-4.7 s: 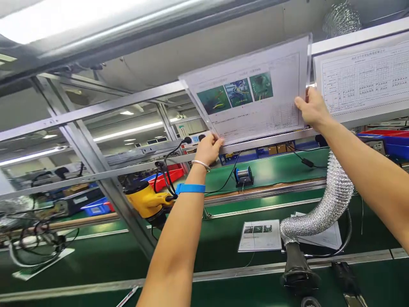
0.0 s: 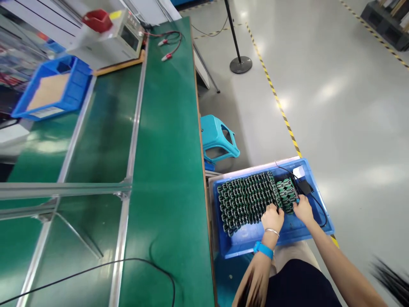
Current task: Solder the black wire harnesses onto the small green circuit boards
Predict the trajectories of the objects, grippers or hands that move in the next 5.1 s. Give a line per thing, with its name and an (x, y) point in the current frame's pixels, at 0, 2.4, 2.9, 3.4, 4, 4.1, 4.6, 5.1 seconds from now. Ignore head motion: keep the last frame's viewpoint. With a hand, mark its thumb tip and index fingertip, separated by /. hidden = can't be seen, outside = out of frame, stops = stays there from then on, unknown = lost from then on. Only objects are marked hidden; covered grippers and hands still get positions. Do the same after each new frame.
small cutting pliers: (297, 198) (280, 202) (277, 202) (275, 231) (287, 231) (287, 234) (295, 221) (290, 217)
green circuit board panel: hidden hidden (273, 201) (269, 208) (267, 217) (269, 221) (271, 229) (272, 229)
left hand: (278, 210)/(278, 211) (179, 226)/(172, 228) (271, 218)/(273, 217) (267, 216)/(269, 211) (267, 226)/(266, 217) (267, 227)/(267, 221) (270, 234)/(268, 225) (272, 234)/(270, 225)
right hand: (293, 199)/(296, 197) (277, 207)/(279, 204) (276, 208)/(279, 204) (273, 236)/(274, 230) (283, 234)/(287, 242) (283, 237)/(287, 248) (290, 222)/(293, 224) (285, 220)/(288, 224)

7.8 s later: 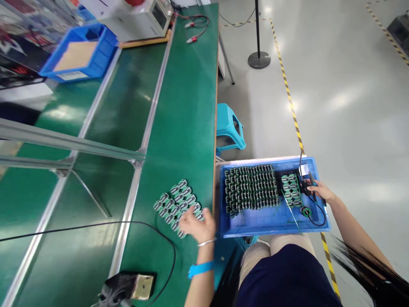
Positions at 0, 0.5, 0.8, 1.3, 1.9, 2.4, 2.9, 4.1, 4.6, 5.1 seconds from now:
small cutting pliers: (312, 182) (298, 193) (293, 203) (286, 206) (286, 211) (289, 220) (291, 221) (290, 214) (290, 219) (289, 221)
green circuit board panel: hidden (273, 181) (273, 190) (271, 204) (270, 208) (270, 207) (271, 207) (271, 211) (272, 215) (267, 208)
left hand: (207, 210)/(195, 206) (281, 190)/(277, 188) (273, 190)/(272, 192) (267, 206)/(266, 206) (268, 207)/(269, 207) (267, 207)/(268, 208) (269, 209)/(268, 208) (270, 211)/(269, 211) (272, 213)/(271, 214) (267, 208)/(266, 209)
right hand: (306, 184)/(305, 182) (295, 193)/(296, 191) (290, 202)/(288, 201) (283, 210)/(282, 207) (284, 214)/(279, 212) (286, 222)/(280, 218) (289, 224)/(284, 220) (288, 218)/(283, 215) (285, 220)/(283, 222) (286, 223)/(284, 222)

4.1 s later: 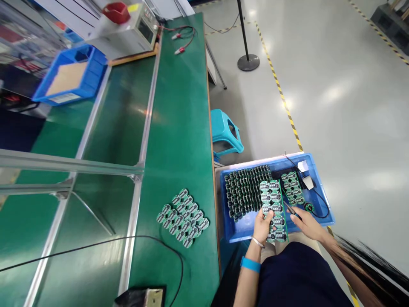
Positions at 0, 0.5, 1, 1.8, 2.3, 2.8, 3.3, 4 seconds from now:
small cutting pliers: (293, 211) (293, 216) (293, 219) (290, 218) (295, 222) (281, 196) (280, 198) (306, 183)
green circuit board panel: (273, 211) (275, 214) (270, 208) (267, 210) (265, 203) (257, 208) (250, 201) (166, 226)
left hand: (273, 210)/(272, 211) (274, 212)/(274, 213) (270, 208)/(269, 209) (267, 206)/(269, 209) (266, 203)/(264, 205) (260, 211)/(258, 211) (253, 204)/(250, 203) (175, 226)/(173, 229)
right hand: (291, 216)/(286, 213) (288, 218)/(287, 220) (289, 221)/(288, 220) (287, 222)/(287, 223) (293, 226)/(293, 224) (277, 201)/(280, 198) (277, 204)/(279, 201) (301, 189)/(304, 183)

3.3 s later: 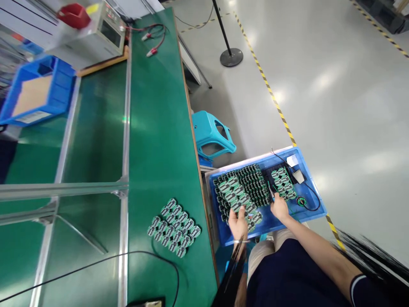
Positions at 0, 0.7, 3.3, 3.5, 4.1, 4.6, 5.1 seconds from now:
small cutting pliers: (273, 195) (297, 177) (298, 167) (299, 170) (303, 179) (283, 195) (256, 213)
green circuit board panel: (240, 203) (155, 240) (167, 233) stops
left hand: (242, 207)/(240, 205) (164, 239)/(162, 242) (267, 186)/(267, 181) (296, 164)/(293, 161) (294, 160)/(292, 159) (279, 195)/(282, 191) (262, 210)/(260, 201)
right hand: (270, 201)/(273, 198) (293, 183)/(295, 178) (293, 167)/(293, 168) unknown

